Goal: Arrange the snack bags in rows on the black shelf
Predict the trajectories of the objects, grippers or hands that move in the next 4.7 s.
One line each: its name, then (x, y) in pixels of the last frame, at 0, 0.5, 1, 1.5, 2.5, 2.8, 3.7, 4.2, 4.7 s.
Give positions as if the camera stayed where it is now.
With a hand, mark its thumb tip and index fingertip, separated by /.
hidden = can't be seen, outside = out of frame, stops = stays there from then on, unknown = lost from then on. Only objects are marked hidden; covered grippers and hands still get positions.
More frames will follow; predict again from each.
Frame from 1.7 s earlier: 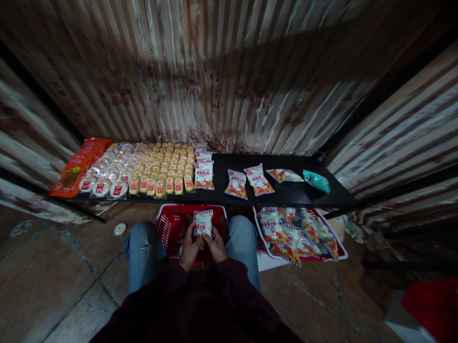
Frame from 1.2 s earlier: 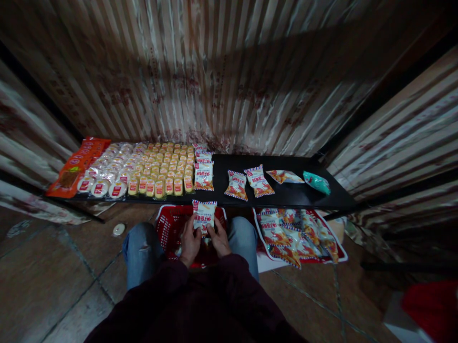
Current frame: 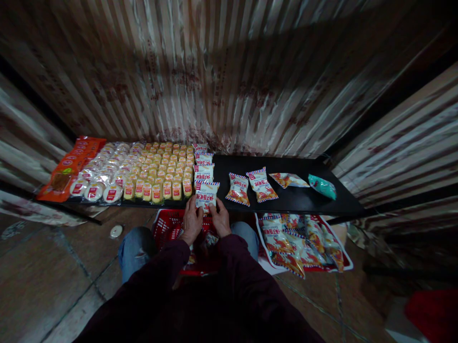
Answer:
white snack bag with striped edges: (206, 197) (206, 187) stops
left hand: (200, 208)/(197, 195) (202, 199)/(199, 186) (203, 203)/(206, 190) (202, 203)/(205, 190) (201, 204)/(203, 190) (201, 206)/(203, 193) (202, 201)/(204, 189) stops
right hand: (210, 204)/(212, 196) (211, 193)/(212, 187) (210, 193)/(213, 186) (211, 184)/(211, 179) (212, 187)/(215, 183) (213, 196)/(216, 189) (208, 196)/(214, 186) (206, 198)/(212, 188) (216, 178)/(219, 173)

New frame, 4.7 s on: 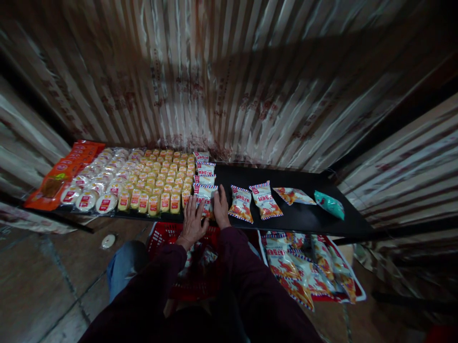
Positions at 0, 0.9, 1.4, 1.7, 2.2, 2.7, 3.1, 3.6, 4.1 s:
white snack bag with striped edges: (205, 200) (207, 209) stops
left hand: (205, 218)/(204, 201) (213, 204)/(211, 187) (214, 201)/(211, 185) (213, 199)/(211, 184) (213, 199)/(210, 185) (207, 200)/(205, 185) (202, 206)/(202, 192) (211, 204)/(210, 188) (210, 203)/(209, 187)
right hand: (217, 192)/(221, 185) (217, 165)/(213, 168) (212, 159)/(211, 161) (207, 154)/(204, 159) (210, 154)/(208, 155) (216, 179)/(220, 174) (208, 187)/(212, 182) (219, 166)/(215, 166) (219, 167)/(217, 166)

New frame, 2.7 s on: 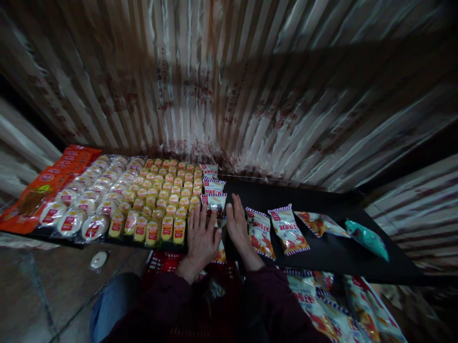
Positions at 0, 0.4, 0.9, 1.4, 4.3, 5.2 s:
white snack bag with striped edges: (212, 237) (210, 234) (212, 235) (211, 235) (206, 230) (206, 230)
left hand: (218, 230)/(216, 210) (212, 236)/(212, 218) (222, 234)/(221, 214) (221, 232)/(220, 212) (179, 307)/(181, 295) (183, 312)/(180, 295)
right hand: (230, 203)/(232, 194) (220, 212)/(222, 203) (231, 184)/(225, 181) (231, 185)/(226, 182) (202, 290)/(204, 286) (208, 294)/(214, 284)

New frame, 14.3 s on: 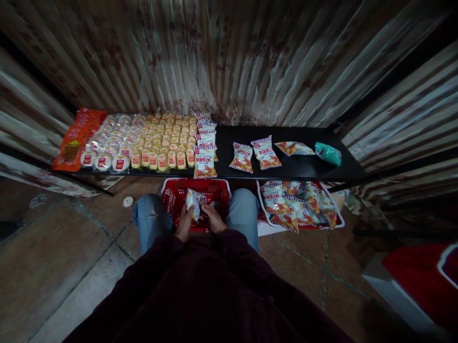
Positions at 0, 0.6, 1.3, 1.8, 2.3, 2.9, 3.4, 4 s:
white snack bag with striped edges: (193, 204) (196, 200) (208, 183) (223, 168) (231, 147) (235, 128) (232, 124) (227, 121)
left hand: (193, 206)/(191, 202) (193, 209)/(190, 199) (203, 193)/(202, 183) (216, 178)/(217, 167) (226, 156)/(226, 147) (233, 137)/(228, 131) (232, 132)/(232, 129) (232, 130)/(231, 128)
right hand: (201, 206)/(198, 204) (200, 209)/(197, 199) (211, 190)/(210, 182) (226, 173)/(231, 163) (234, 151)/(240, 145) (236, 132)/(244, 128) (234, 127)/(241, 123) (229, 125)/(235, 123)

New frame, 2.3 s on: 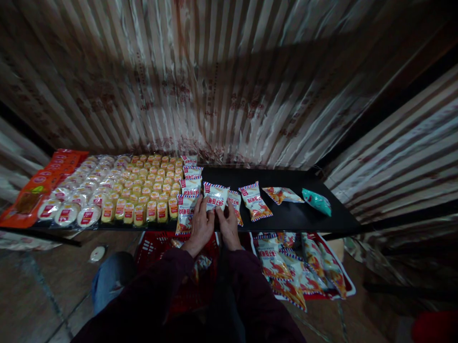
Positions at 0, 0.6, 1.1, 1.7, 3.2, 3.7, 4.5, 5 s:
white snack bag with striped edges: (215, 200) (219, 177) (216, 169) (212, 165) (208, 165) stops
white snack bag with striped edges: (235, 206) (235, 206) (235, 206) (235, 206) (235, 206) (235, 206) (228, 215) (220, 238)
left hand: (210, 210)/(210, 198) (217, 186)/(212, 178) (217, 178)/(217, 174) (216, 175)/(216, 172) (214, 174)/(212, 171) (220, 186)/(219, 182) (225, 227)/(226, 212) (217, 254)/(218, 235)
right hand: (217, 205)/(225, 195) (220, 181)/(228, 175) (218, 172)/(226, 167) (214, 168)/(220, 166) (211, 169)/(213, 164) (220, 175)/(220, 172) (234, 219)/(233, 211) (226, 245)/(228, 231)

